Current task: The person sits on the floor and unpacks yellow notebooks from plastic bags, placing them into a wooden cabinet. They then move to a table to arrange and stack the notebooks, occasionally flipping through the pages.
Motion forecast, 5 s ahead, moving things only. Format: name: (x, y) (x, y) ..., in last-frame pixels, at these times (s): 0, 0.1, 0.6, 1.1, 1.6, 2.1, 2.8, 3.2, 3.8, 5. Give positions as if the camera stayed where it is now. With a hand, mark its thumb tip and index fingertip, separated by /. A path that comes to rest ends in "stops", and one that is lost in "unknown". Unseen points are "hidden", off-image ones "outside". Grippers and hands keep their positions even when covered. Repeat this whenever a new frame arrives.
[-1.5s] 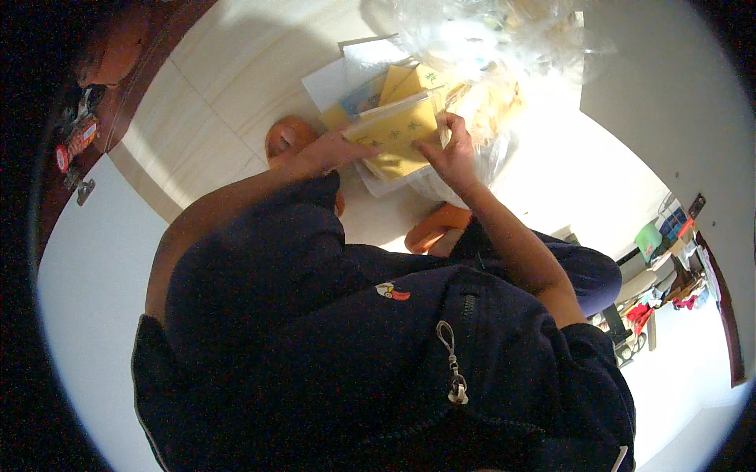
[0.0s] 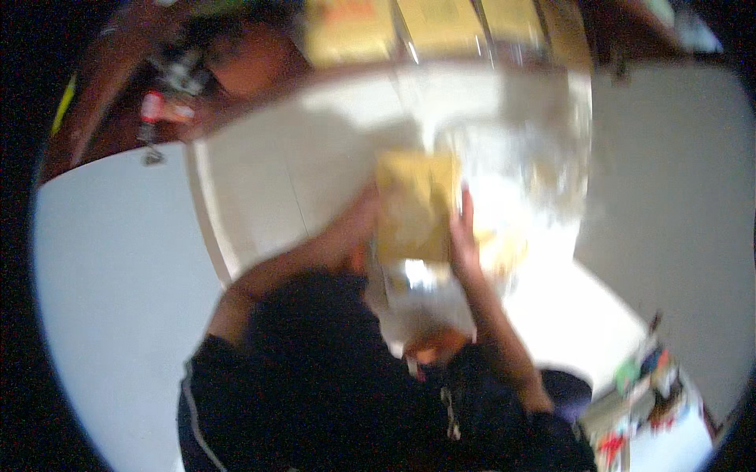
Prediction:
plastic-wrapped pack of yellow notebooks: (417, 205) (402, 212) (385, 137) (384, 58) outside hidden hidden hidden hidden hidden
stack of yellow notebooks with red print: (502, 254) (502, 254) (502, 254) (502, 254) (502, 254) (502, 254) (502, 254) (502, 254) (500, 250) (521, 268)
small clear plastic bag: (496, 281) (496, 281) (496, 281) (496, 281) (496, 281) (496, 281) (469, 285) (467, 279) (482, 283) (466, 270)
left hand: (393, 188)/(406, 184) (392, 183)/(400, 173) (355, 130)/(359, 111) (346, 123)/(352, 104) outside outside (366, 163)/(368, 166) (444, 253)/(462, 247) (464, 239)/(489, 236) (426, 238)/(429, 239)
right hand: (444, 217)/(458, 190) (426, 218)/(452, 182) (424, 176)/(434, 148) (409, 106)/(426, 79) (424, 138)/(421, 123) (437, 214)/(431, 207) (499, 272)/(504, 276) (475, 278)/(498, 276) (511, 274)/(530, 268) (532, 272)/(535, 271)

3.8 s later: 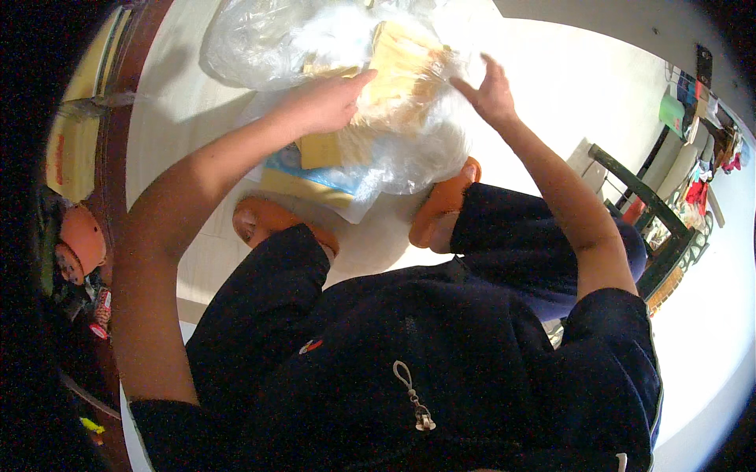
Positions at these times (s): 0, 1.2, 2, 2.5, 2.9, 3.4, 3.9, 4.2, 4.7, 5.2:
stack of yellow notebooks with red print: (402, 73) (439, 75) (388, 121) (394, 115) (413, 188) (336, 89) hidden hidden hidden hidden
small clear plastic bag: (408, 130) (386, 125) (343, 106) stops
left hand: (346, 103)/(373, 72) (317, 137)/(323, 133) (355, 115)/(371, 80) (356, 158)/(353, 88) (399, 225)/(413, 197) (357, 160)/(369, 155) (148, 75)/(175, 53) (105, 62)/(120, 51) (118, 85)/(123, 76) (265, 102)/(227, 63)
right hand: (444, 85)/(465, 61) (457, 69)/(464, 63) (439, 145)/(453, 127) (476, 87)/(451, 79) (477, 132)/(463, 120) (431, 50)/outside (178, 11)/outside (157, 39)/(158, 38) (235, 94)/(202, 69) (408, 39)/(399, 13)

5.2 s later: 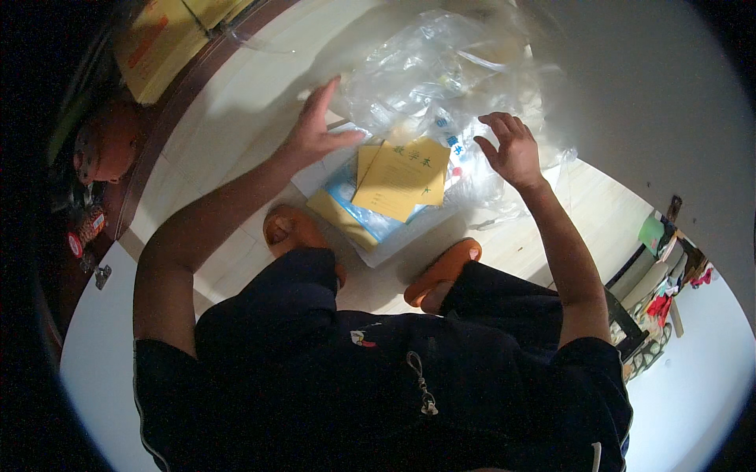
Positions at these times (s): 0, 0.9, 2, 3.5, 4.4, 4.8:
stack of yellow math notebooks with black binding: (496, 53) (496, 53) (480, 62) (492, 84) (484, 89) (485, 84)
small clear plastic bag: (490, 177) (406, 163) (226, 202) hidden (257, 214) (257, 214)
large crumpled clear plastic bag: (419, 73) (366, 79) (220, 208) hidden (250, 223) (250, 223)
clear plastic bag with handles: (502, 53) (502, 53) (497, 79) (500, 111) (498, 108) (495, 105)
left hand: (357, 132)/(342, 79) (337, 146)/(345, 139) (186, 203)/(187, 180) (491, 164)/(505, 141) (463, 59)/(456, 50) (448, 64)/(492, 49)
right hand: (482, 138)/(486, 116) (330, 192)/(320, 162) (520, 140)/(513, 131) (550, 126)/(543, 115) (508, 89)/(508, 86) (515, 85)/(506, 85)

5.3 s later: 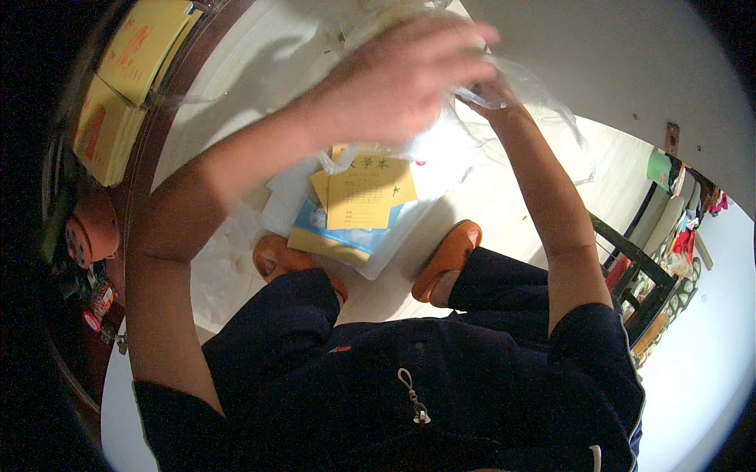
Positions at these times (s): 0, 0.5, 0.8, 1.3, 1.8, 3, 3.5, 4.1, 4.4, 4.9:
stack of yellow math notebooks with black binding: (439, 50) (448, 39) (432, 49) (445, 136) (458, 134) (391, 90) (398, 127) (386, 125) (395, 119) (337, 205)
clear plastic bag with handles: (484, 88) (392, 80) (394, 71) (363, 68) (292, 92) stops
left hand: (431, 89)/(496, 70) (383, 175)/(386, 163) outside (401, 41)/(405, 41) (444, 141)/(449, 130) (367, 70)/(387, 70) (352, 75)/(386, 69) (372, 113)/(384, 92) (379, 120)/(386, 98) (311, 198)/(327, 186)
right hand: (453, 58)/(445, 53) (494, 50)/(474, 51) (467, 68)/(462, 67) (514, 169)/(505, 144) (548, 107)/(531, 73) (584, 76)/(568, 98) (460, 49)/(475, 65) (472, 70)/(457, 68) (476, 64)/(449, 60) (367, 124)/(373, 128)

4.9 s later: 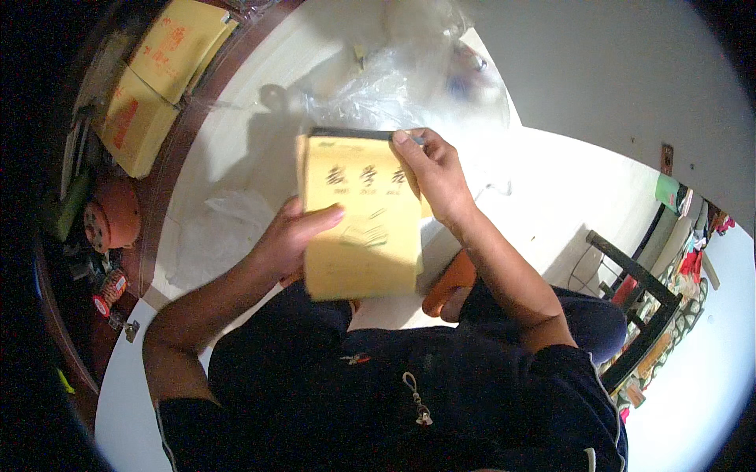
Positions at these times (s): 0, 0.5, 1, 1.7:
stack of yellow math notebooks with black binding: (363, 215) (278, 194) (333, 181) (310, 187)
clear plastic bag with handles: (396, 88) (413, 114) (425, 87) (527, 154)
left hand: (341, 206)/(354, 197) (246, 207)/(252, 182) (307, 184)/(321, 169) (282, 190)/(298, 176)
right hand: (395, 142)/(399, 146) (443, 168)/(433, 148) (400, 122)/(446, 109) (582, 145)/(561, 134)

